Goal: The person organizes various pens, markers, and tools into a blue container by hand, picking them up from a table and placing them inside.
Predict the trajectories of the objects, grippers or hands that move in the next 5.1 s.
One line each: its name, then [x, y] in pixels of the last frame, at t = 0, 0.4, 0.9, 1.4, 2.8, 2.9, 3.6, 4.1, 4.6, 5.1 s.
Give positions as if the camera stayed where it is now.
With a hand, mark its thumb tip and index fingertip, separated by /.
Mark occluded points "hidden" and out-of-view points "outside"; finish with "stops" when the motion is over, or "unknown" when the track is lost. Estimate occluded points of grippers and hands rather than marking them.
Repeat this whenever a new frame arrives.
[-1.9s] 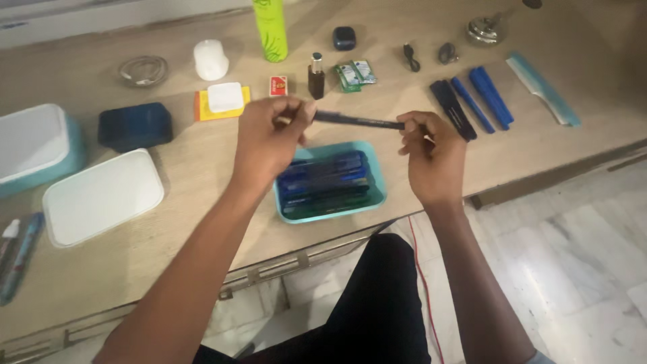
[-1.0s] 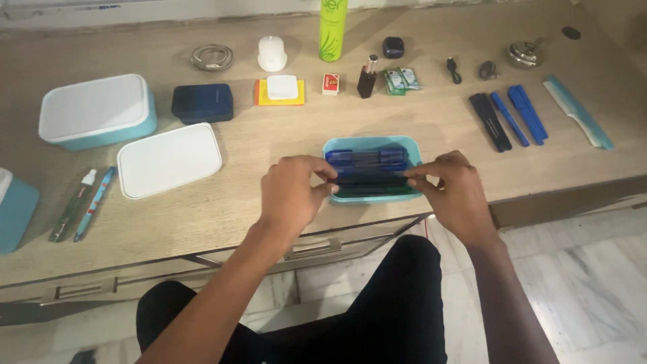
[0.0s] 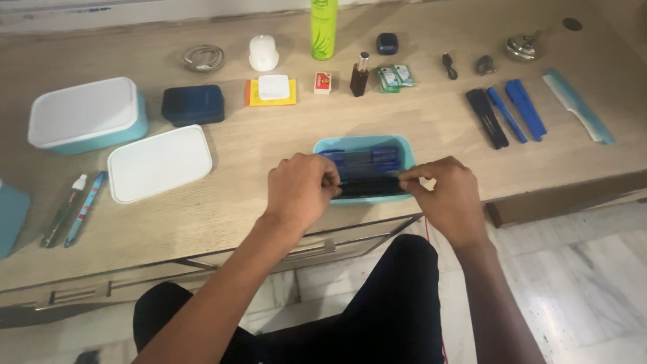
black pen: [482, 119] [482, 119] [482, 119] [482, 117] [372, 187] [372, 189] [364, 191] [361, 188] [364, 190] [371, 192]
left hand: [335, 190]/[334, 187] [365, 169]/[359, 165] [455, 117]/[454, 79] [462, 111]/[466, 79] [335, 191]/[335, 178] [335, 193]/[336, 183] [325, 191]/[329, 188] [339, 190]/[334, 178] [342, 193]/[337, 179] [417, 138]/[417, 132]
right hand: [405, 184]/[403, 172] [448, 160]/[450, 152] [499, 149]/[503, 137] [502, 146]/[501, 141] [411, 189]/[409, 175] [411, 190]/[407, 177] [395, 190]/[395, 187] [387, 184]/[385, 176] [387, 186]/[386, 179] [490, 148]/[497, 141]

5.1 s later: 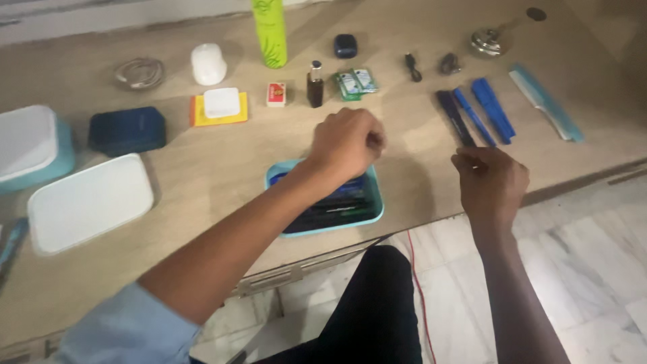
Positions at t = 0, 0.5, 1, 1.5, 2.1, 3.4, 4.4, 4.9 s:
black pen: [454, 119] [454, 119] [456, 128] [440, 138] [416, 137] [336, 199] [329, 205] [333, 201]
left hand: [379, 152]/[379, 146] [433, 120]/[432, 69] [436, 98]/[436, 78] [445, 128]/[445, 121] [406, 121]/[402, 115] [321, 200]/[322, 187] [312, 224]/[307, 204] [313, 210]/[311, 193]
right hand: [456, 157]/[463, 150] [478, 157]/[479, 146] [472, 155]/[473, 148] [437, 155]/[435, 143] [418, 150]/[420, 138] [346, 208]/[344, 188] [337, 221]/[339, 206] [349, 207]/[350, 194]

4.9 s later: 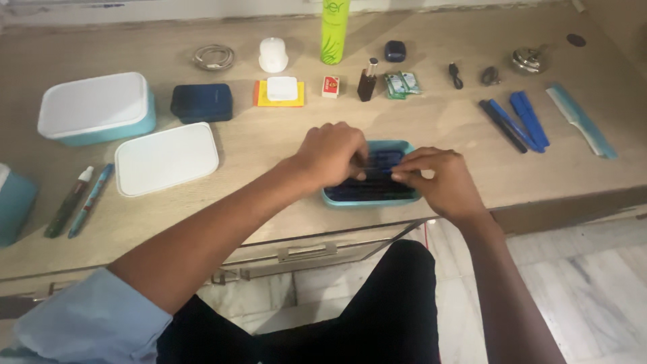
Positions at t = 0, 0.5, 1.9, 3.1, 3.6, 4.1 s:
black pen: [502, 126] [502, 126] [468, 94] [378, 176] [374, 177] [372, 181]
left hand: [360, 179]/[359, 165] [442, 138]/[443, 134] [473, 102]/[463, 99] [361, 176]/[364, 172] [354, 171]/[357, 174] [364, 194]/[356, 170]
right hand: [395, 177]/[397, 167] [495, 145]/[499, 139] [471, 113]/[498, 76] [397, 179]/[394, 170] [396, 180]/[394, 174] [388, 192]/[387, 170]

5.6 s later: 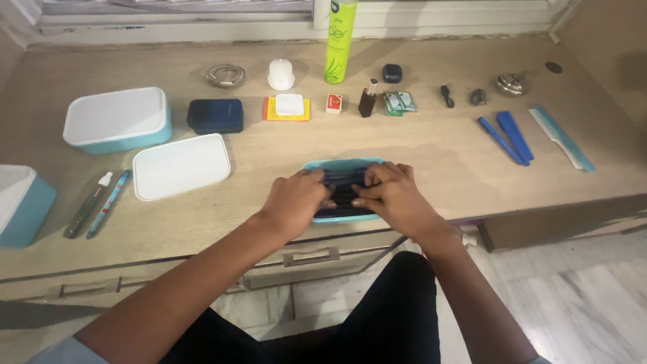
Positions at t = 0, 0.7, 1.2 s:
left hand: [332, 205]/[321, 203] [363, 180]/[353, 180] [487, 169]/[479, 157]
right hand: [356, 208]/[356, 193] [383, 183]/[381, 174] [525, 161]/[522, 155]

